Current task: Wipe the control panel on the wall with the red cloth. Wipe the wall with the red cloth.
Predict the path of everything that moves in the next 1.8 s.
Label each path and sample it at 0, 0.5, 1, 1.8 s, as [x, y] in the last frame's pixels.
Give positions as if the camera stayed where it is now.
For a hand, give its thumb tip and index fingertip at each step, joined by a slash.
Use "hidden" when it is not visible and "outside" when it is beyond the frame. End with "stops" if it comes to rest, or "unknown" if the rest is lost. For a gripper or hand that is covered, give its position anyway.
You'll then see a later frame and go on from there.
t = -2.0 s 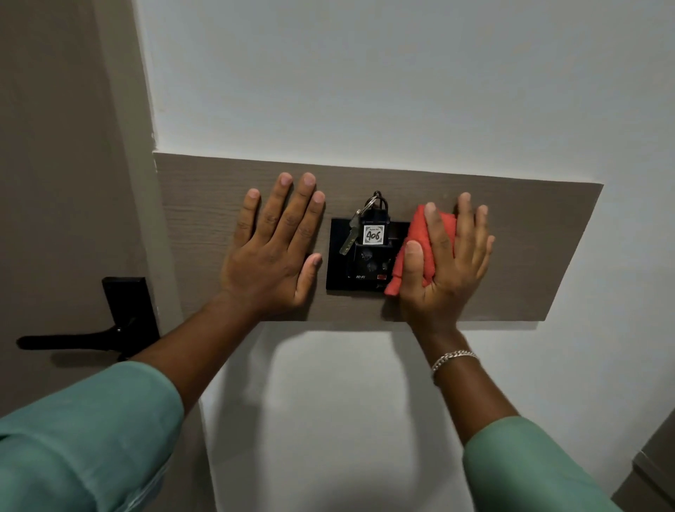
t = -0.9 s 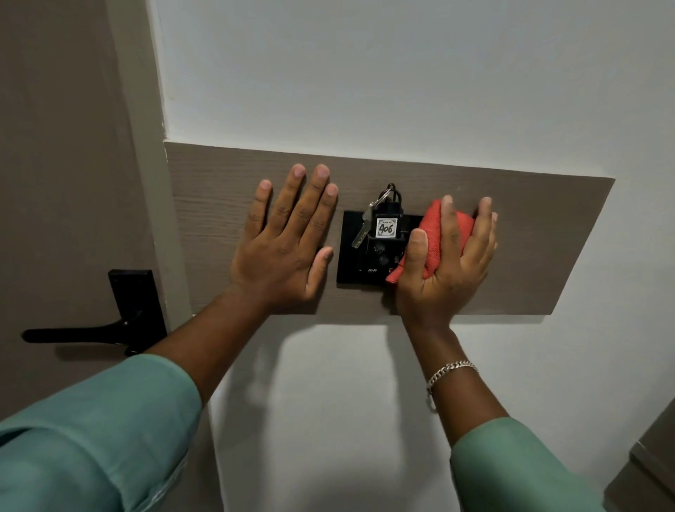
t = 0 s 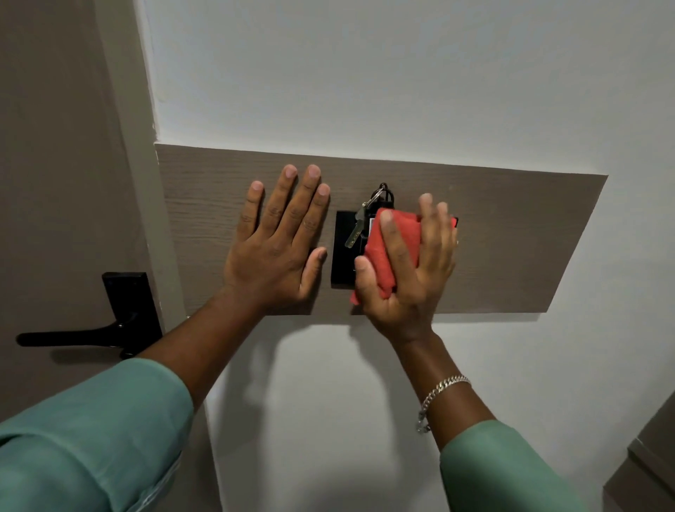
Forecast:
red cloth: [394, 251] [390, 263] [398, 259] [485, 263]
left hand: [319, 242]/[316, 181] [322, 243]/[318, 183] [326, 249]/[313, 191] [475, 262]/[464, 245]
right hand: [364, 251]/[389, 210] [365, 269]/[379, 230] [371, 276]/[392, 219] [464, 272]/[518, 214]

